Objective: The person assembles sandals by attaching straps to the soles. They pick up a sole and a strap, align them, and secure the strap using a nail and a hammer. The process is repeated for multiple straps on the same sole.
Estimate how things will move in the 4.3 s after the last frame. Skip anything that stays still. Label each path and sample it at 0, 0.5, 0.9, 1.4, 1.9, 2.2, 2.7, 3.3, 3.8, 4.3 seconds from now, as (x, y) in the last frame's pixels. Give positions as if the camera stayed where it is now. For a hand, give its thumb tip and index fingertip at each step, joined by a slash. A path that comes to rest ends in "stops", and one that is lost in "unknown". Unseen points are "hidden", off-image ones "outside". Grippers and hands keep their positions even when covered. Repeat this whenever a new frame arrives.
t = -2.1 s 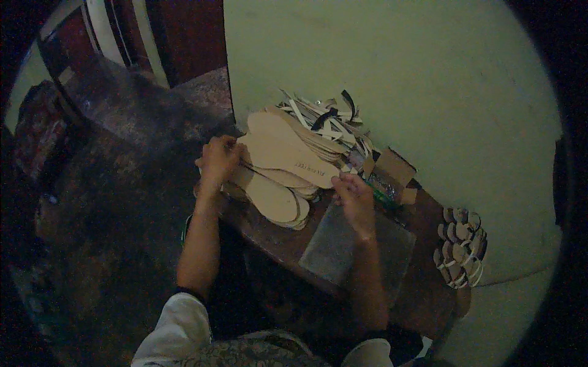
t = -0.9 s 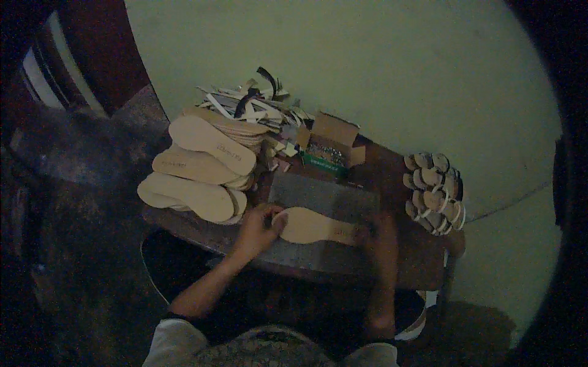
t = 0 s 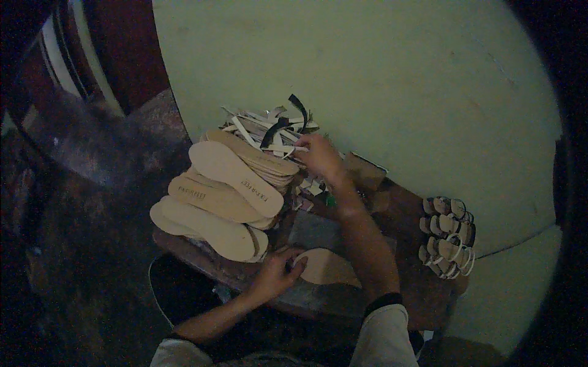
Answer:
beige sandal strap: (283, 149) (339, 167) (330, 251) (332, 258) (332, 272) (371, 223) (347, 213) (343, 214) (339, 213) (335, 216)
left hand: (305, 262)/(303, 254) (305, 262)/(303, 254) (309, 263)/(306, 256) (309, 266)/(308, 254) (310, 270)/(313, 256) (313, 270)/(313, 259) (314, 265)/(313, 256) (318, 266)/(318, 253) (315, 263)/(315, 256) (311, 266)/(312, 258)
right hand: (297, 153)/(301, 144) (373, 187)/(374, 179) (351, 289)/(354, 278) (341, 245)/(339, 234) (335, 258)/(332, 247) (355, 239)/(358, 227) (336, 247)/(335, 238) (329, 257)/(328, 238) (327, 257)/(327, 239) (344, 233)/(348, 217)

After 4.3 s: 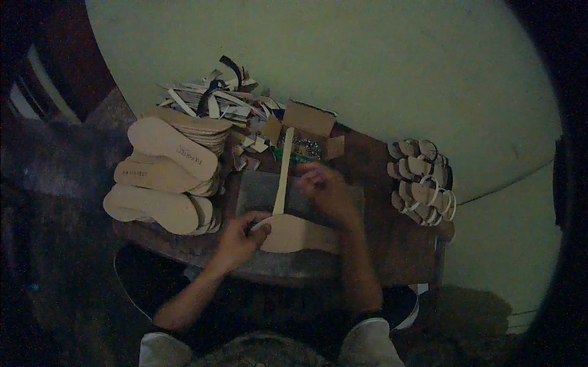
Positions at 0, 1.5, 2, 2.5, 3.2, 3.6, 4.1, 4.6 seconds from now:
tan sandal sole with printed logo: (303, 235) (305, 235) (292, 237) (290, 238) (288, 238) stops
beige sandal strap: (285, 171) (282, 171) (281, 170) (278, 173) (279, 172) (282, 173) (290, 178) (306, 201)
right hand: (299, 187)/(301, 170) (308, 142)/(309, 139) (287, 228)/(287, 221) (287, 225)/(287, 219) (284, 225)/(284, 220) (283, 224)/(285, 213) (282, 227)/(285, 211) (280, 227)/(283, 217)

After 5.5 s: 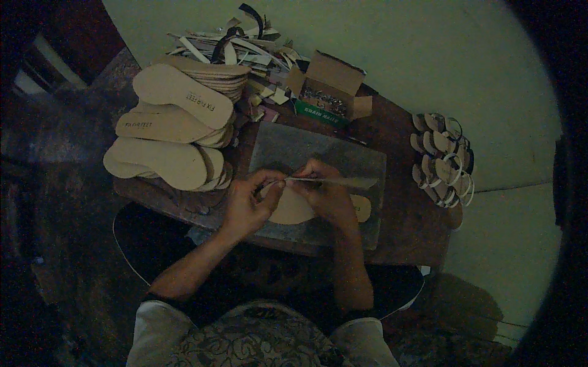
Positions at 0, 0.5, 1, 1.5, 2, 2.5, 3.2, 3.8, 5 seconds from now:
tan sandal sole with printed logo: (304, 206) (308, 206) (305, 207) (314, 206) (311, 205) (322, 167) (311, 140) (290, 141) (251, 167)
beige sandal strap: (331, 181) (308, 132) (319, 153) (319, 145) (310, 162) (295, 196) (285, 186) (307, 208) (305, 218)
left hand: (279, 186)/(282, 179) (283, 188)/(281, 177) (283, 189)/(281, 178) (286, 188)/(285, 177) (282, 181)/(279, 175) (270, 173)/(265, 162) (266, 184)/(264, 162) (265, 196)/(276, 168) (285, 200)/(288, 189)
right hand: (291, 186)/(299, 182) (294, 184)/(297, 174) (292, 182)/(295, 174) (312, 158)/(316, 151) (301, 173)/(302, 165) (314, 237)/(316, 213) (297, 209)/(311, 197) (330, 212)/(333, 189) (321, 203)/(315, 187)

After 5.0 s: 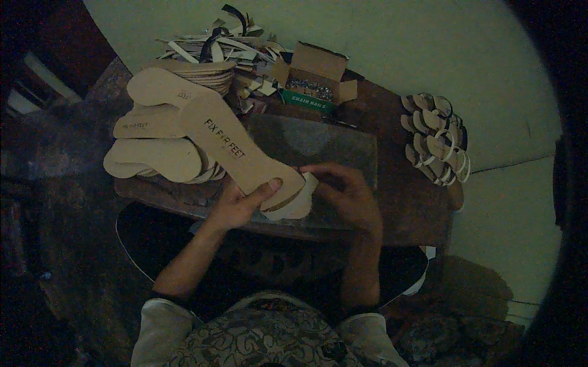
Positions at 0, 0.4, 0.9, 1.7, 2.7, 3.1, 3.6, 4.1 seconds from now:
tan sandal sole with printed logo: (243, 156) (245, 156) (237, 154) (230, 170) (246, 160) (247, 166) stops
beige sandal strap: (299, 201) (299, 201) (289, 192) (298, 196) (301, 179) stops
left hand: (277, 185)/(280, 174) (276, 182)/(280, 173) (268, 173)/(268, 169) (269, 181)/(274, 174) (279, 166)/(277, 163) stops
right hand: (313, 185)/(306, 171) (311, 184)/(304, 172) (306, 183)/(305, 168) (306, 178)/(305, 165) (316, 92)/(318, 87) (312, 91)/(314, 88) (310, 88)/(313, 85) (326, 100)/(331, 94)

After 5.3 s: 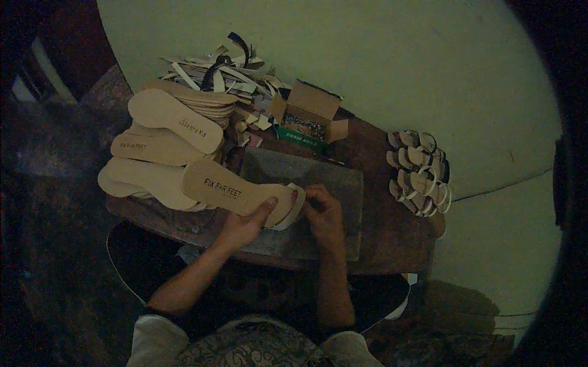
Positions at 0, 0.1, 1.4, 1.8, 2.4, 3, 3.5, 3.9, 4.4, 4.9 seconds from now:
tan sandal sole with printed logo: (241, 195) (241, 195) (248, 200) (249, 200) (240, 198) (240, 191) (251, 189) (265, 193) (266, 192) (271, 197)
beige sandal strap: (293, 209) (293, 209) (288, 213) (288, 212) (290, 213) (290, 216) (301, 214) (312, 216) (304, 210) (304, 212)
right hand: (301, 204)/(301, 194) (301, 204)/(301, 194) (296, 204)/(293, 194) (295, 201)/(291, 193) (295, 201)/(293, 193) (296, 203)/(294, 192) (309, 196)/(309, 189) (320, 203)/(319, 193) (329, 170)/(327, 164) (265, 79)/(268, 68)

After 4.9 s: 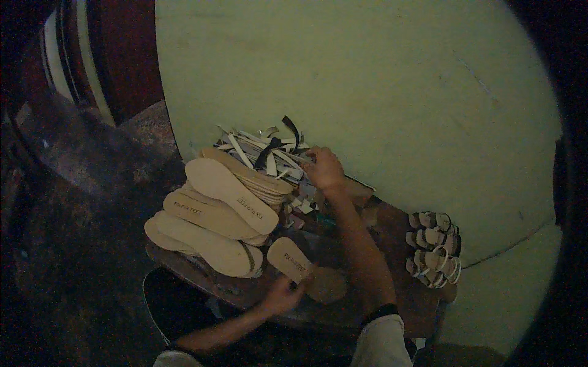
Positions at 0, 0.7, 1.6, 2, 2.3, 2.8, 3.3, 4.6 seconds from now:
tan sandal sole with printed logo: (305, 272) (307, 273) (302, 271) (300, 270) (297, 267) (297, 268) (298, 266) (290, 271)
beige sandal strap: hidden (328, 152) (338, 230) (300, 225) (309, 223) (348, 234) (348, 238) (334, 236)
right hand: (309, 164)/(312, 153) (359, 149)/(361, 143) (343, 241)/(347, 231) (312, 258)/(320, 245) (322, 254)/(327, 245) (332, 270)/(333, 262) (328, 272)/(328, 262) (337, 206)/(337, 202)

